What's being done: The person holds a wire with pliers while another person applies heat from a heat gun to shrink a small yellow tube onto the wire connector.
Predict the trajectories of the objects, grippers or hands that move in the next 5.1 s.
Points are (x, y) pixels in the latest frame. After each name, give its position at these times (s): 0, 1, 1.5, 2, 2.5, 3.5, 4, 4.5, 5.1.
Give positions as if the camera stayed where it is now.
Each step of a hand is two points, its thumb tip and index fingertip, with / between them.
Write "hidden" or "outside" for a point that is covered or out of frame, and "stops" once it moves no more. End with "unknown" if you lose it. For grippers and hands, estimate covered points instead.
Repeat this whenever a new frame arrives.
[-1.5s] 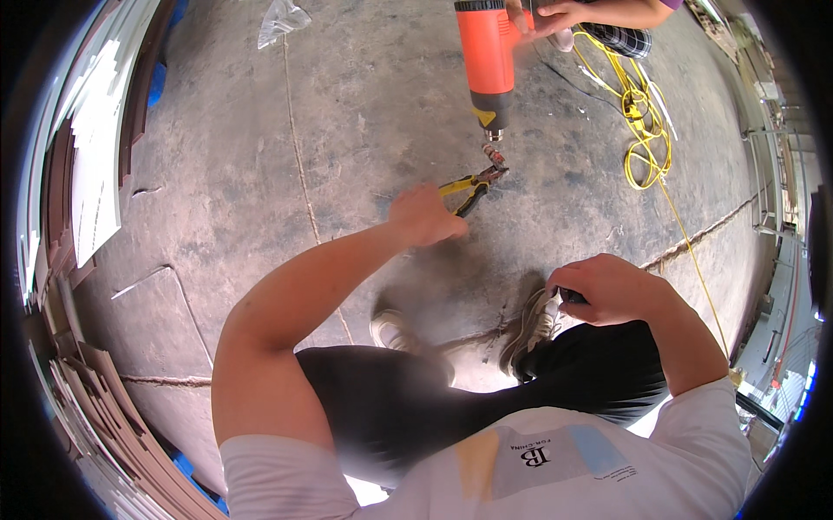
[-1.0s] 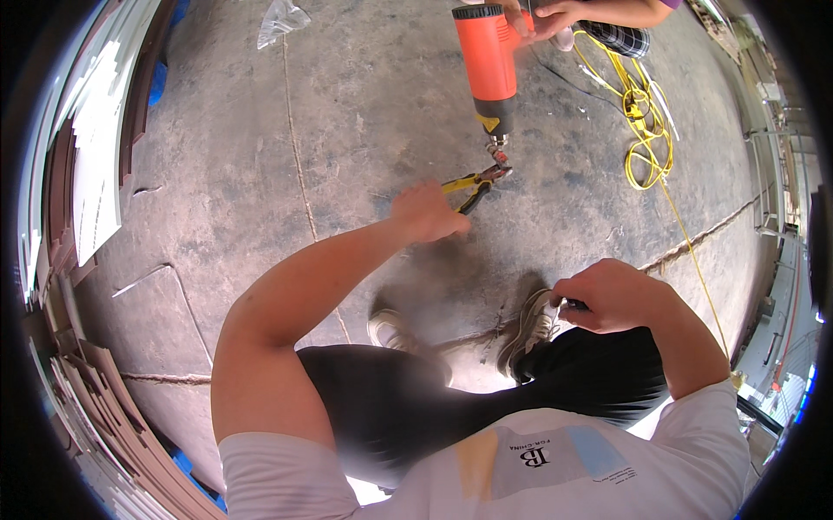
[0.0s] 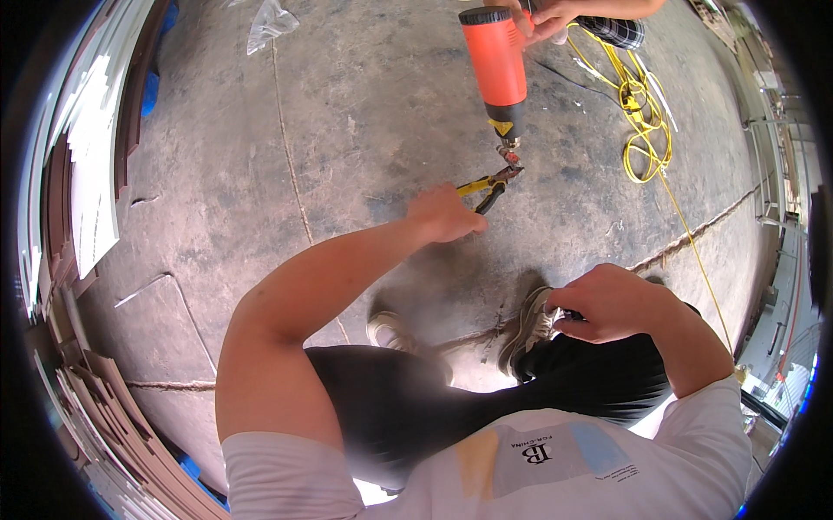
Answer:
yellow and black pliers: (491, 186) (427, 175) (425, 176) (430, 173) (435, 160) (456, 157) (463, 148) (474, 149) (479, 151)
small metal elbow connector: (509, 155) (435, 143) (418, 144) (421, 142) (421, 135) (437, 132) (445, 124) (458, 122) (461, 124)
small black tool: (571, 315) (574, 312) (559, 302) (583, 317) (589, 207) (643, 206) (620, 205) (616, 207) (610, 207)
left hand: (477, 225)/(447, 204) (433, 210)/(415, 216) (444, 205)/(434, 218) (450, 197)/(440, 208) (460, 180)/(452, 199) (489, 175)/(454, 191) (499, 167)/(457, 187) (510, 172)/(465, 185) (512, 176)/(467, 189)
right hand: (564, 328)/(560, 312) (567, 327)/(564, 311) (550, 316)/(544, 298) (565, 335)/(560, 316) (587, 214)/(576, 207) (641, 227)/(628, 216) (623, 226)/(610, 216) (618, 227)/(606, 218) (614, 228)/(600, 217)

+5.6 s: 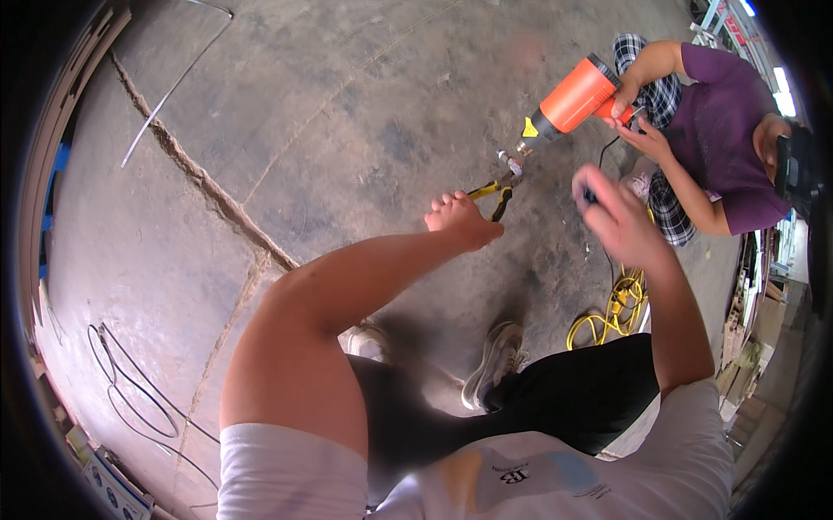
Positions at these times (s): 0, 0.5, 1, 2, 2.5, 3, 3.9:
small black tool: (588, 196) hidden hidden (525, 339) stops
right hand: (591, 208)/(586, 194) (532, 157)/(534, 157) (518, 359)/(516, 347) (523, 350)/(517, 336) (523, 349)/(517, 334) (523, 348)/(518, 334) (522, 347)/(524, 336)

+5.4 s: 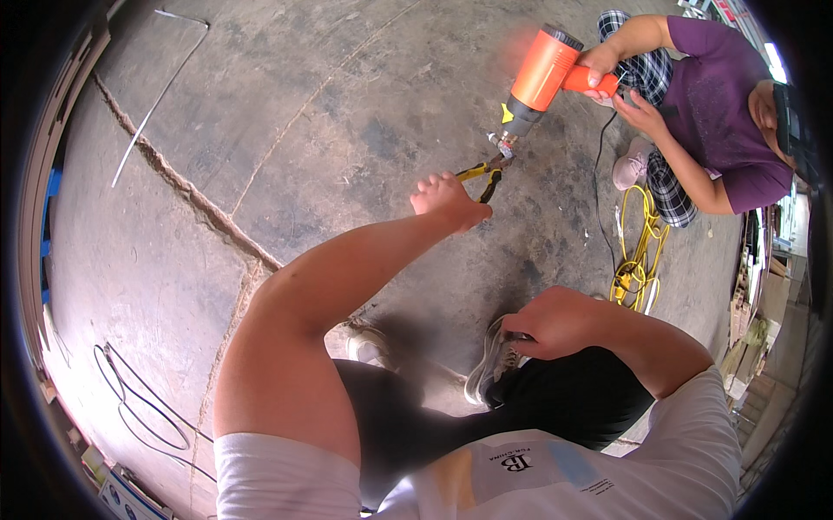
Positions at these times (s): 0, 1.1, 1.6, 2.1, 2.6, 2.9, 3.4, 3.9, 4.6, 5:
yellow and black pliers: (488, 173) (490, 171) (488, 169) (488, 171) (490, 170) (491, 171) (491, 170) (493, 171) (477, 165) (475, 160)
small metal elbow connector: (502, 147) (502, 144) (501, 142) (501, 142) (503, 143) (504, 143) (504, 142) (506, 144) (477, 131) (477, 125)
left hand: (484, 215)/(443, 182) (481, 213)/(444, 181) (479, 212)/(443, 179) (480, 212)/(442, 178) (483, 212)/(443, 178) (484, 212)/(444, 177) (487, 211)/(447, 182) (489, 211)/(450, 185) (477, 194)/(494, 205) (472, 190)/(497, 201)

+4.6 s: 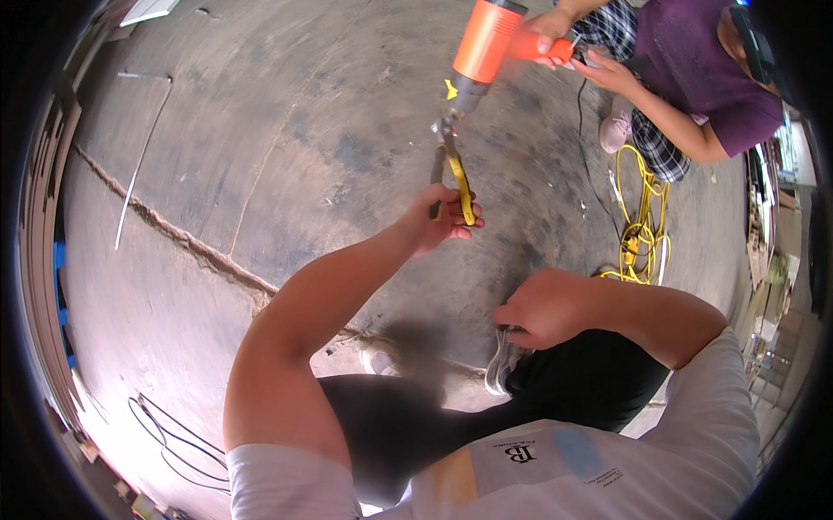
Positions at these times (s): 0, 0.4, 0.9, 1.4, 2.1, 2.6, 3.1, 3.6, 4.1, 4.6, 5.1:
yellow and black pliers: (449, 161) (444, 157) (441, 151) (440, 146) (439, 144) (437, 141) stops
small metal elbow connector: (441, 127) (438, 122) (437, 116) (436, 113) (434, 111) (433, 108) (434, 107) (435, 107) (432, 107) (431, 108) (440, 107)
left hand: (454, 191)/(475, 198) (446, 189)/(476, 193) (439, 183)/(476, 186) (438, 178)/(475, 181) (436, 174)/(474, 179) (434, 173)/(473, 177) (435, 172)/(474, 175) (437, 170)/(476, 175) (435, 169)/(473, 173) (427, 169)/(467, 174) (422, 166)/(465, 172)
right hand: (516, 336)/(514, 323) (516, 339)/(514, 326) (518, 339)/(518, 325) (519, 338)/(517, 324) (516, 338)/(520, 326) (514, 345)/(524, 331) (509, 352)/(528, 334) (520, 340)/(528, 330) (518, 340)/(527, 330) (514, 341)/(522, 333) (515, 345)/(516, 339)

